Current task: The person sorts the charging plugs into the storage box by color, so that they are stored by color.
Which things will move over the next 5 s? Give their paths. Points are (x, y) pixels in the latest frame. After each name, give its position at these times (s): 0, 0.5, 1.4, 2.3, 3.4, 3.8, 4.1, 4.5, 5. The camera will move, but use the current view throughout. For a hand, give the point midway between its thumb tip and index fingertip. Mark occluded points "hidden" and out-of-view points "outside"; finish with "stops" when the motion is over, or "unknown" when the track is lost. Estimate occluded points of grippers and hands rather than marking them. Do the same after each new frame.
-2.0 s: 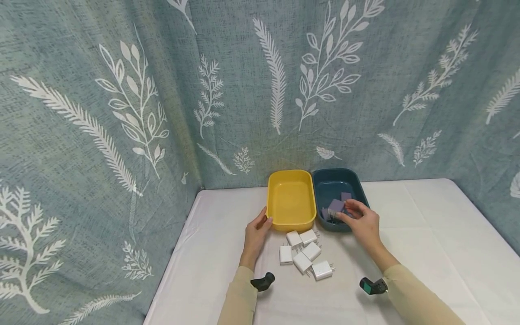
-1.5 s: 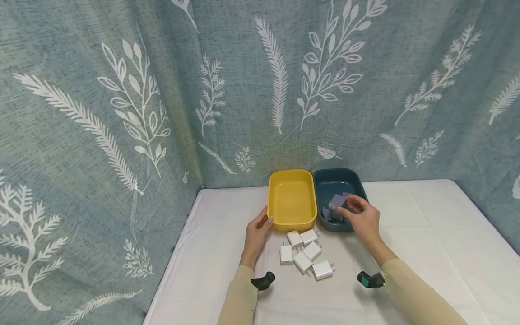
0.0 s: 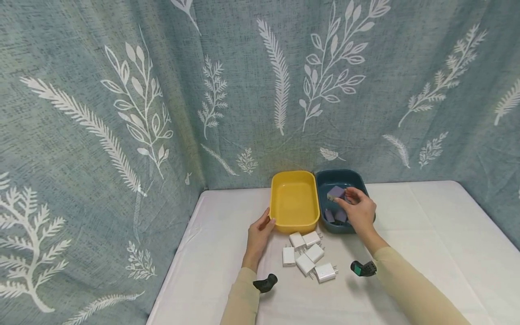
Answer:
right hand: (328, 192) (329, 189) (335, 194) (332, 202) (328, 216) (325, 222) (323, 226) (320, 231) (318, 239)

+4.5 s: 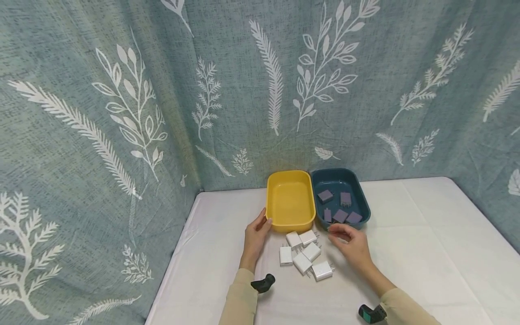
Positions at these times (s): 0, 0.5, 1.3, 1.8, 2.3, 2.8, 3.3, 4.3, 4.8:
white charging plug: (322, 270) (322, 270) (322, 270) (321, 270) (322, 270) (322, 269) (322, 270) (323, 263) (319, 255)
right hand: (316, 230) (313, 237) (312, 248) (309, 257) (309, 259) (311, 263) (312, 263) (314, 256) (310, 248)

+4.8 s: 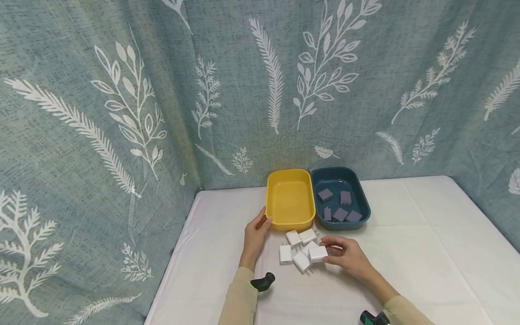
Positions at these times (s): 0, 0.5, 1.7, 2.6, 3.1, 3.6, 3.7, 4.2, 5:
white charging plug: (318, 254) (316, 247) (311, 233) (306, 225) (304, 221) (302, 216) (301, 215) (302, 212) (300, 204)
right hand: (310, 247) (309, 241) (303, 229) (299, 222) (297, 217) (295, 212) (294, 211) (295, 208) (293, 201)

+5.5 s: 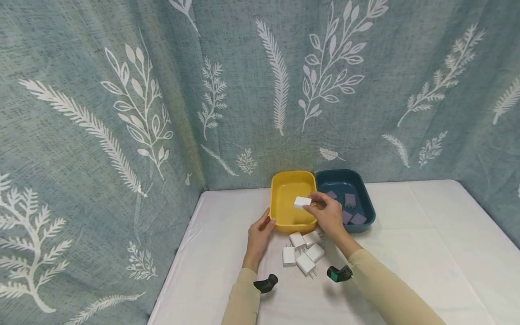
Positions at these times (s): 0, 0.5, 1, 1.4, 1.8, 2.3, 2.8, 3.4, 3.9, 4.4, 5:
white charging plug: (302, 202) (306, 216) stops
right hand: (295, 199) (298, 196) (301, 201) (303, 208) (302, 214) (302, 219) (302, 225) (300, 232) (303, 240) (306, 242) (306, 246)

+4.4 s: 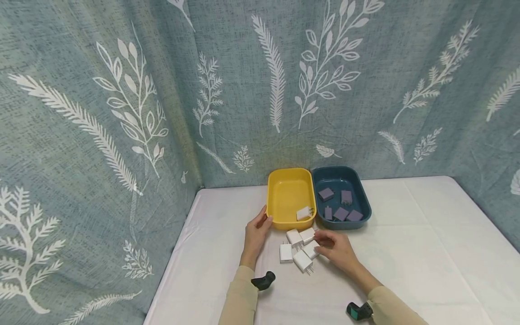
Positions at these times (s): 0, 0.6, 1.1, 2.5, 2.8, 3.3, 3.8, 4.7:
white charging plug: (311, 249) (312, 249) (313, 252) (312, 250) (311, 247) (307, 240) (303, 235) (294, 223)
right hand: (303, 239) (303, 242) (302, 246) (304, 244) (303, 241) (299, 234) (296, 229) (287, 219)

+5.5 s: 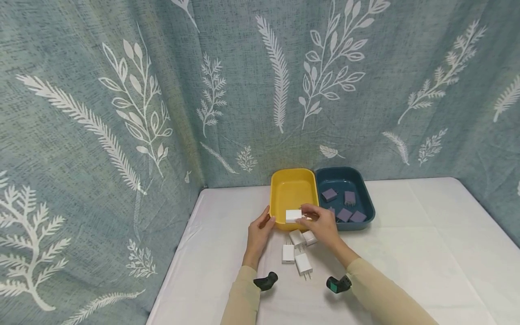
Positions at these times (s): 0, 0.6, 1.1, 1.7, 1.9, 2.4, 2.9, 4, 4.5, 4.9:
right hand: (287, 212) (285, 209) (283, 206) (288, 206) (290, 208) (293, 211) (298, 216) (301, 227) (302, 230) (303, 232)

